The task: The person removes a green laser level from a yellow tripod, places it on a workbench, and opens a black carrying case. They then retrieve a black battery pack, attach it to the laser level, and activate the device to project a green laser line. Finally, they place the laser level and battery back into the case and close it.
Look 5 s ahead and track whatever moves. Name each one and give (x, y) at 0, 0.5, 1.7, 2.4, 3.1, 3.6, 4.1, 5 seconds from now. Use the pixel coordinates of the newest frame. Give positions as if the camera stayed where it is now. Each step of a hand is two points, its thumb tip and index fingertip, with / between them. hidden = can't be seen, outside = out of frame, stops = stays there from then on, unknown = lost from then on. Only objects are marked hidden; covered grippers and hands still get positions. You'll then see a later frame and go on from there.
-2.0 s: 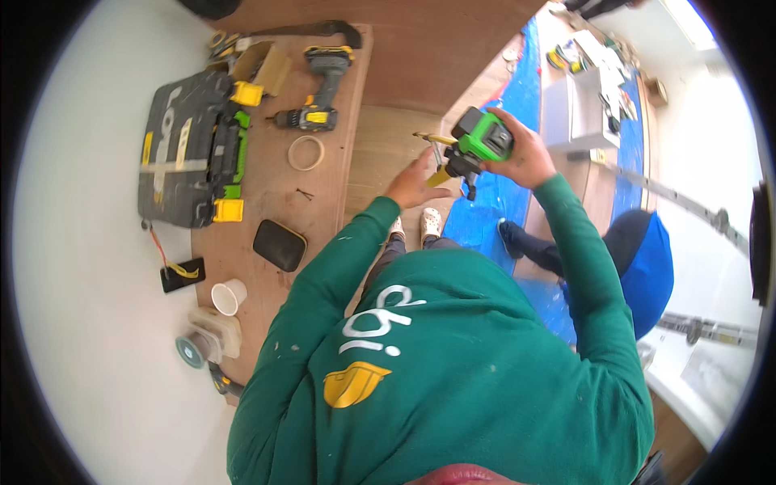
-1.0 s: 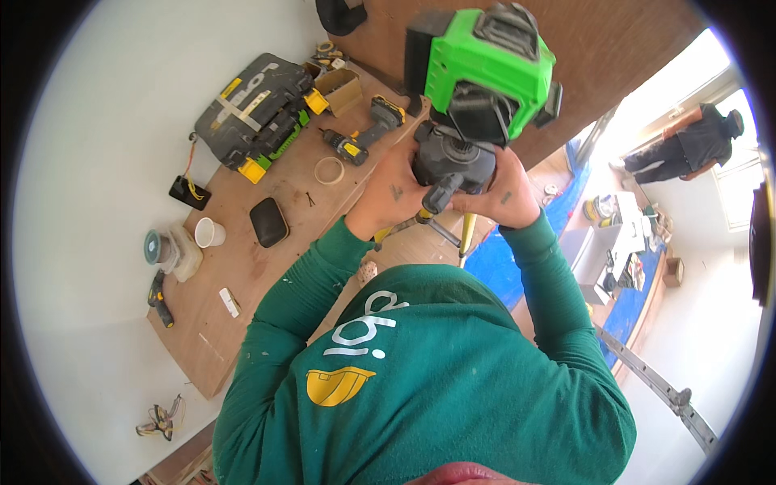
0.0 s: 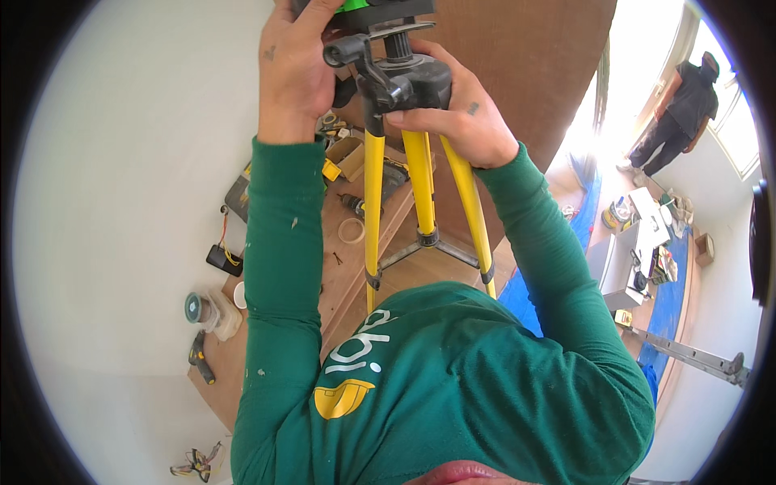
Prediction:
green laser level: (378, 10) (307, 11) (320, 19) (332, 27) (329, 27) (322, 27) (337, 38) (322, 20)
yellow tripod: (415, 152) (404, 155) (370, 156) (368, 160) (356, 166) (360, 161) (371, 166) (372, 173)
black battery pack: (286, 31) (244, 14) outside (404, 4) outside hidden hidden (265, 33)
left hand: outside (223, 16)/outside (262, 38)/(286, 24) (290, 151)/(279, 152) (188, 68)/(257, 11) (235, 7)/outside (258, 46)/(330, 1) (315, 45)/(329, 17)
right hand: (395, 121)/(399, 53) (369, 119)/(373, 47) (345, 130)/(352, 71) (343, 128)/(357, 70) (342, 137)/(339, 77) (339, 124)/(340, 66) (351, 134)/(346, 73) (360, 145)/(351, 75)

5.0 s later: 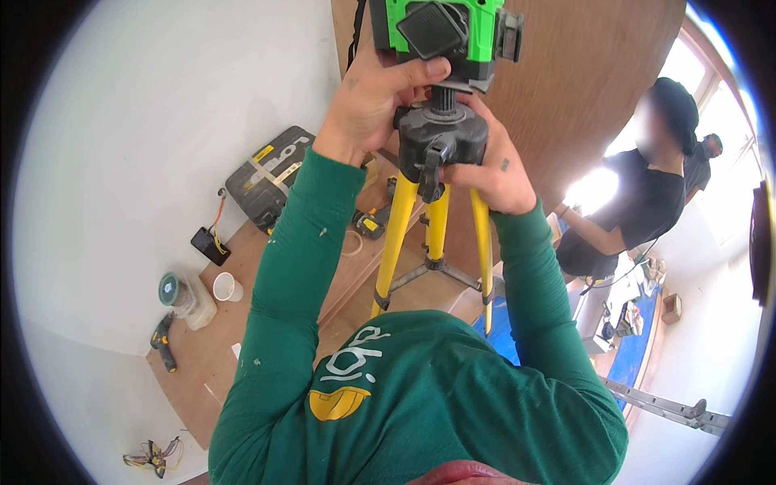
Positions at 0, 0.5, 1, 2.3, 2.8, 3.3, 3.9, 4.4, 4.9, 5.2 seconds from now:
green laser level: (443, 39) (428, 42) (413, 50) (383, 69) (415, 84) (416, 88) (403, 100) (397, 111) (327, 127) (262, 242)
yellow tripod: (438, 200) (443, 206) (443, 216) (439, 211) (445, 219) (454, 220) (440, 230) (444, 238) (444, 229) (444, 251)
black battery pack: (380, 24) (355, 49) (350, 69) (438, 61) (472, 63) (468, 68) (448, 65) hidden hidden hidden
left hand: (436, 61)/(441, 37) (389, 90)/(380, 26) (330, 118)/(399, 49) (363, 108)/(384, 78) (413, 119)/(421, 101) (422, 148)/(406, 88) (368, 162)/(390, 96) (425, 175)/(364, 88) (351, 147)/(330, 115) (290, 298)/(259, 261)
right hand: (437, 172)/(438, 99) (429, 181)/(448, 113) (433, 194)/(444, 122) (423, 181)/(433, 119) (429, 183)/(438, 134) (436, 192)/(443, 160) (427, 201)/(419, 175) (435, 216)/(427, 183) (438, 207)/(450, 161) (445, 236)/(453, 198)

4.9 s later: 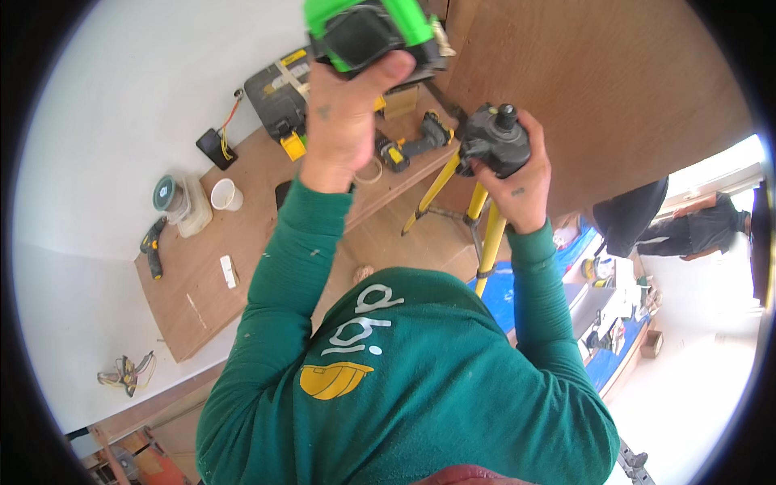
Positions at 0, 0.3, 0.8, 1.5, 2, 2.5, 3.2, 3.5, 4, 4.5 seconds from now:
green laser level: (371, 34) (261, 161) (188, 295) (191, 355) (199, 343) (202, 312) (254, 275) (219, 272) (207, 302) (182, 293)
yellow tripod: (478, 188) (464, 209) (434, 217) (433, 211) (434, 226) (435, 234) (390, 235) stops
black battery pack: hidden hidden hidden hidden hidden hidden (274, 235) (220, 252) (170, 283) (241, 246)
left hand: (399, 65)/(378, 21) (281, 234)/(253, 184) (226, 305)/(182, 292) (211, 383)/(202, 345) (204, 394)/(204, 328) (233, 331)/(203, 308) (232, 338)/(260, 250) (202, 314)/(226, 265) (196, 325)/(214, 294) (182, 304)/(185, 291)
right hand: (479, 164)/(510, 117) (472, 192)/(492, 155) (444, 207)/(452, 177) (436, 210)/(433, 188) (442, 228)/(451, 201) (451, 240)/(454, 213) (317, 272)/(250, 205) (252, 287)/(203, 242) (211, 291)/(167, 270) (261, 254)/(245, 228)

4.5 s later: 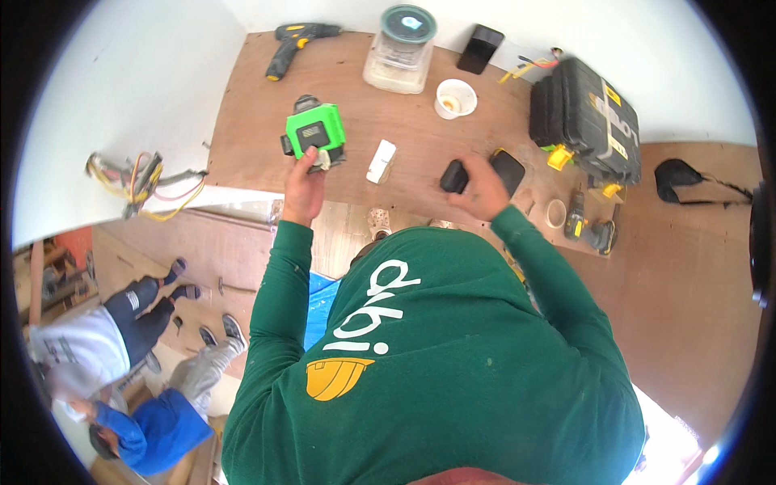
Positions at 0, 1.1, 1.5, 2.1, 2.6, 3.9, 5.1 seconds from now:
green laser level: (314, 133) (302, 121) (324, 106) (324, 106) (324, 106) (324, 106) (409, 134)
black Lotus case with yellow latches: (594, 121) (594, 121) (583, 124) (594, 130) (485, 138) (271, 161) (303, 135)
left hand: (308, 149)/(316, 132) (323, 133)/(287, 115) (485, 118)/(442, 83) (585, 125)/(555, 101) (432, 180)/(388, 143) (229, 215)/(229, 202) (219, 148)/(216, 149)
right hand: (452, 195)/(459, 156) (631, 190)/(629, 192) (636, 170)/(622, 159) (631, 179)/(619, 168) (588, 197)/(566, 174) (337, 141)/(344, 120) (425, 157)/(425, 118)

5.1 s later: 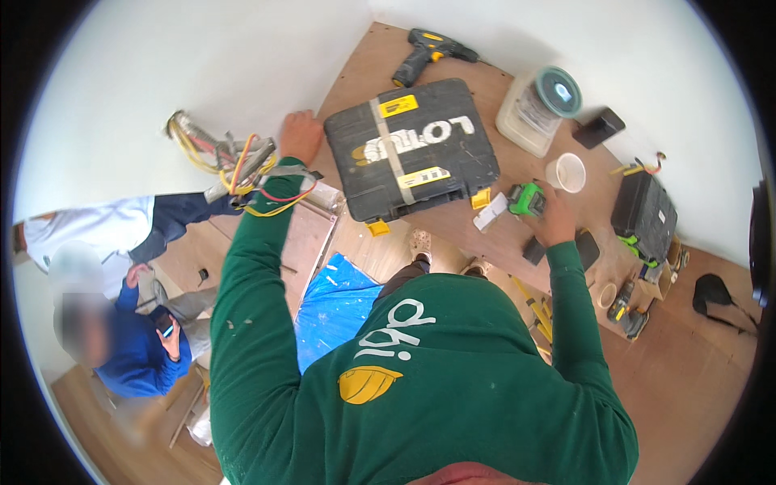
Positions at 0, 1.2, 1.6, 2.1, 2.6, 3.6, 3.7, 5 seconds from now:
green laser level: (526, 200) (542, 203) stops
black Lotus case with yellow latches: (410, 150) (411, 147) (407, 148) (414, 149) (404, 145) (411, 146) (411, 145) (400, 131)
black case with green latches: (644, 216) (644, 216) (644, 216) (644, 216) (644, 216) (644, 216) (644, 216) (626, 205)
left hand: (317, 134)/(313, 132) (327, 167)/(340, 160) (308, 162)/(323, 140) (289, 139)/(320, 114) (287, 119)/(343, 127) (368, 203)/(337, 184) (373, 206)/(339, 183) (617, 244)/(612, 208)
right hand: (526, 219)/(537, 183) (501, 145)/(498, 140) (455, 82)/(471, 62) (491, 124)/(492, 118) (451, 157)/(451, 148) (477, 268)/(478, 260) (478, 265)/(479, 257) (654, 243)/(655, 248)

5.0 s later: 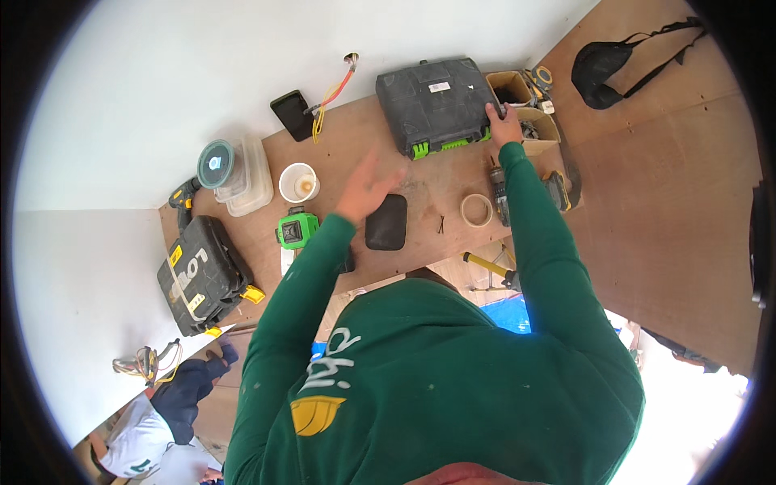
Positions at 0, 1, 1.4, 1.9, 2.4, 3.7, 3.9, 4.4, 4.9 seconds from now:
black case with green latches: (436, 107) (434, 130) (435, 131) (434, 128) (433, 119) (430, 121) (429, 125) (427, 122) (420, 121)
left hand: (401, 175)/(377, 148) (408, 184)/(385, 173) (401, 180)/(387, 176) (398, 172)/(386, 174) (392, 157)/(377, 164) (395, 171)/(382, 173) (394, 174)/(386, 177) (394, 173)/(404, 174) (403, 168)/(405, 175)
right hand: (489, 105)/(505, 104) (477, 163)/(470, 167) (477, 164)/(478, 169) (478, 162)/(480, 167) (478, 151)/(480, 159) (393, 149)/(375, 133) unknown

